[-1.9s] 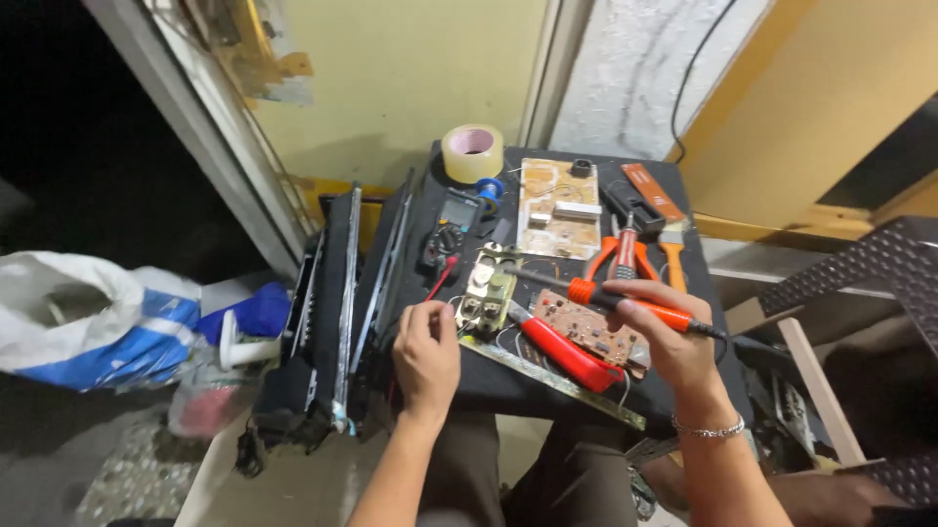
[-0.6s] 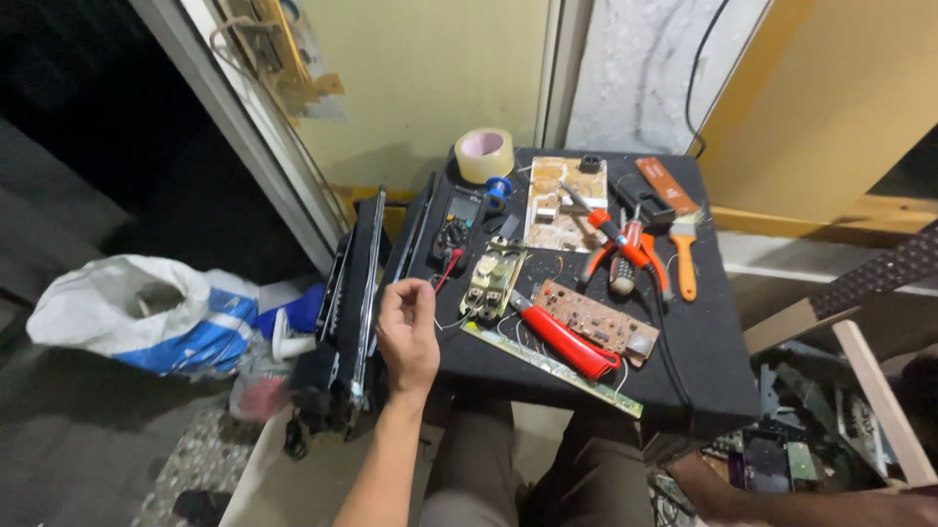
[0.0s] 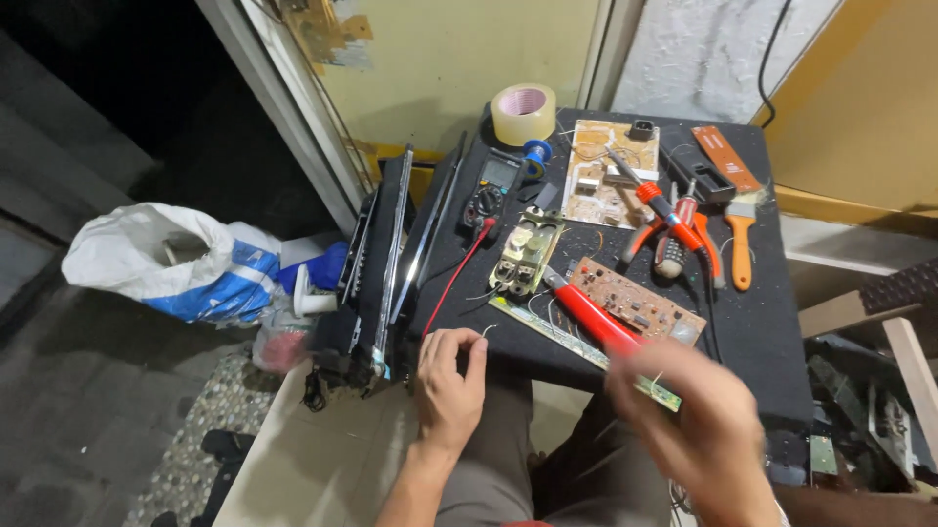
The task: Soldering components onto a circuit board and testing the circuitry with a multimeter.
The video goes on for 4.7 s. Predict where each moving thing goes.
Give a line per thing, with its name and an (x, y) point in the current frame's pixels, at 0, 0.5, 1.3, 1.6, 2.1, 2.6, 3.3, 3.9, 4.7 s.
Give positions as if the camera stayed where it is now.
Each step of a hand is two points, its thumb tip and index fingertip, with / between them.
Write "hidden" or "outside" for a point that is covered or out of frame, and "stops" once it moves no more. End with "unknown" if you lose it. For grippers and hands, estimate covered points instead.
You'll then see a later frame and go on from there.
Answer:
red utility knife: (596, 319) (587, 311) (545, 373) (540, 371) (537, 368) (524, 364) (529, 370) (527, 368) (540, 374)
right hand: (618, 385)/(619, 373) (597, 340)/(599, 299) (552, 388)/(531, 351) (549, 390)/(529, 353) (547, 389)/(528, 353) (546, 400)/(524, 352) (548, 398)/(525, 348) (550, 402)/(527, 347) (557, 409)/(525, 353)

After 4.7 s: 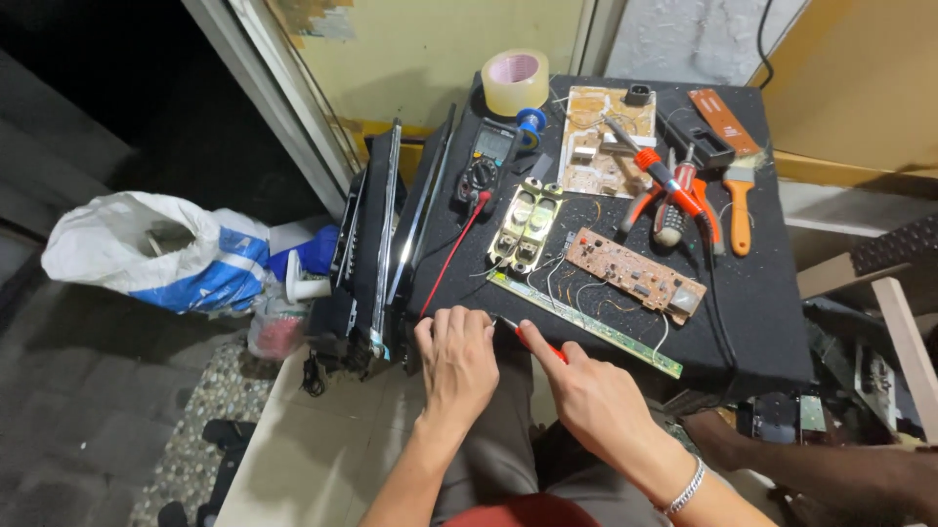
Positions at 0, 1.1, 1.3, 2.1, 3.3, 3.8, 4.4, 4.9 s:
orange soldering iron: (660, 173) (660, 173) (660, 173) (660, 173) (660, 173) (660, 173) (654, 174) (676, 184)
red utility knife: (544, 346) (556, 351) (550, 352) (643, 352) (725, 212) (732, 230) stops
short white wire: (494, 322) (522, 362) (528, 361) (519, 345) (422, 357) (422, 343) (423, 355) (411, 368)
left hand: (489, 331)/(487, 328) (516, 369)/(515, 368) (519, 371)/(518, 368) (508, 353)/(511, 351) (439, 351)/(442, 338) (446, 344)/(439, 345) (446, 359)/(443, 357) (431, 372)/(429, 367)
right hand: (563, 380)/(529, 326) (536, 363)/(544, 338) (548, 368)/(552, 337) (625, 359)/(632, 344) (732, 232)/(751, 204) (714, 215)/(665, 203) (699, 201)/(655, 174) (727, 191)/(698, 188)

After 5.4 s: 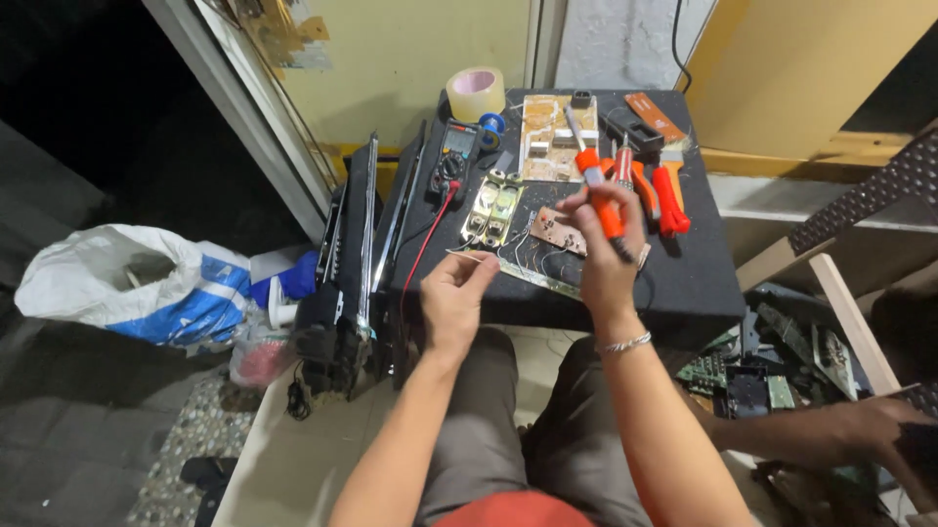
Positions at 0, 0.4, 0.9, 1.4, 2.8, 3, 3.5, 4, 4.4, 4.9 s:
orange soldering iron: (596, 186) (568, 221) (563, 216) (601, 193) (563, 198) (555, 205) stops
short white wire: (469, 255) (489, 248) (512, 244) hidden hidden hidden hidden hidden hidden hidden
left hand: (500, 260)/(495, 255) (518, 249)/(513, 246) (523, 250)/(522, 247) (463, 227)/(458, 233) stops
right hand: (582, 207)/(597, 184) (546, 248)/(560, 220) (539, 239)/(553, 217) (617, 202)/(601, 174) (555, 189)/(550, 185) (544, 196)/(538, 198) stops

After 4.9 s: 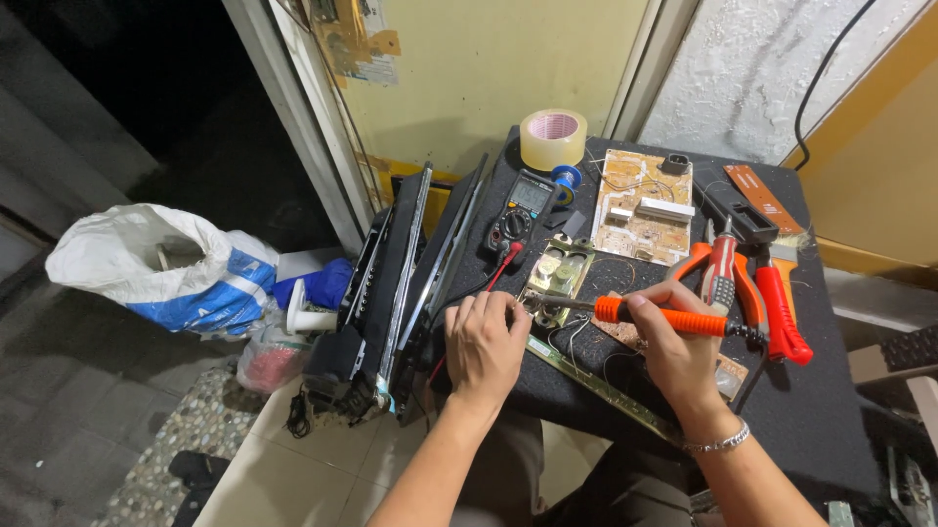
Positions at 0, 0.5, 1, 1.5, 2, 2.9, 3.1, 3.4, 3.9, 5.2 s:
orange soldering iron: (645, 315) (645, 315) (643, 316) (642, 316) (646, 316) outside (924, 244) (765, 199) (669, 243) (669, 243)
right hand: (631, 296)/(625, 299) (632, 296)/(626, 299) (630, 299)/(624, 302) (630, 297)/(624, 300) (636, 297)/(629, 298) (924, 289)/outside (926, 238)/outside (817, 205)/(752, 199) (710, 231)/(640, 234) (657, 285)/(645, 274)

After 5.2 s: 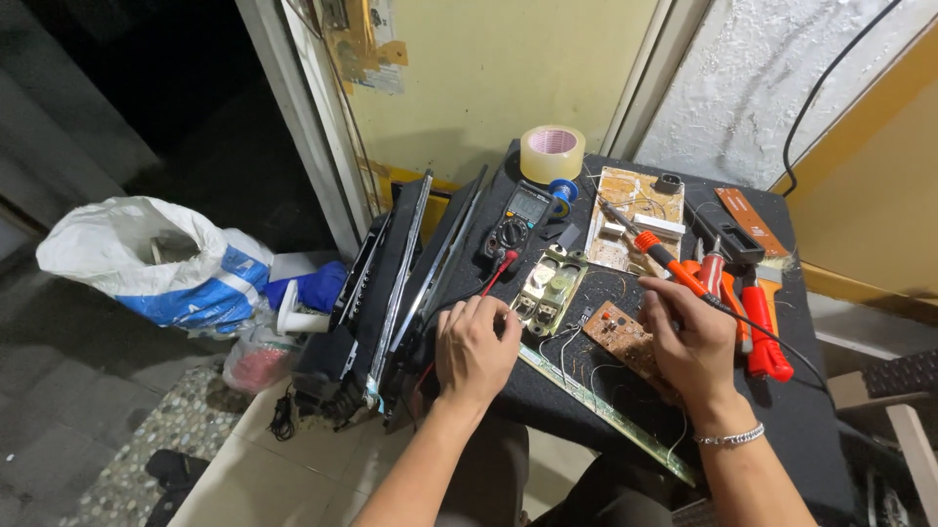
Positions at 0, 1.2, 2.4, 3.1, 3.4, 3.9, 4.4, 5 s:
red utility knife: (762, 329) (762, 329) (768, 336) (860, 507) outside outside (678, 481) (644, 301)
left hand: (512, 317)/(506, 320) (531, 337)/(533, 326) outside outside/(497, 497) (495, 420)/(498, 400) (533, 340)/(533, 332) (564, 324)/(566, 319) (542, 299)/(543, 295)
right hand: (650, 294)/(639, 283) (666, 295)/(653, 281) (784, 370)/(793, 354) outside outside outside/(699, 522) (664, 490)/(670, 435) (567, 312)/(562, 277)

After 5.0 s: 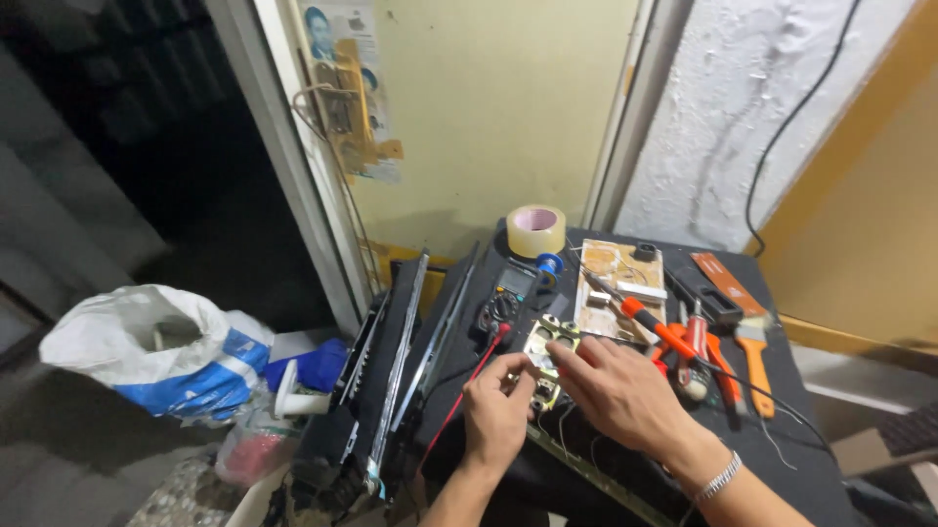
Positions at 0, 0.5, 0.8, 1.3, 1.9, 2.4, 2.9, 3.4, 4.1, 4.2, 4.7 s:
red utility knife: (630, 365) (619, 369) (617, 373) (611, 348) (611, 373) (614, 376) (617, 359) (613, 368) (616, 340) (616, 342) (593, 388)
left hand: (533, 367)/(534, 364) (530, 367)/(533, 361) (528, 368)/(531, 362) (534, 367)/(535, 362) (525, 368)/(531, 364) (523, 365)/(531, 362) (525, 366)/(528, 364) (526, 369)/(530, 364) (549, 380)/(551, 376) stops
right hand: (558, 379)/(550, 346) (560, 380)/(557, 352) (558, 381)/(559, 358) (575, 366)/(572, 328) (560, 384)/(548, 357) (565, 381)/(546, 354) (574, 362)/(561, 336) (560, 379)/(552, 354) (595, 355)/(592, 323) (597, 354)/(592, 324) (577, 383)/(567, 360)

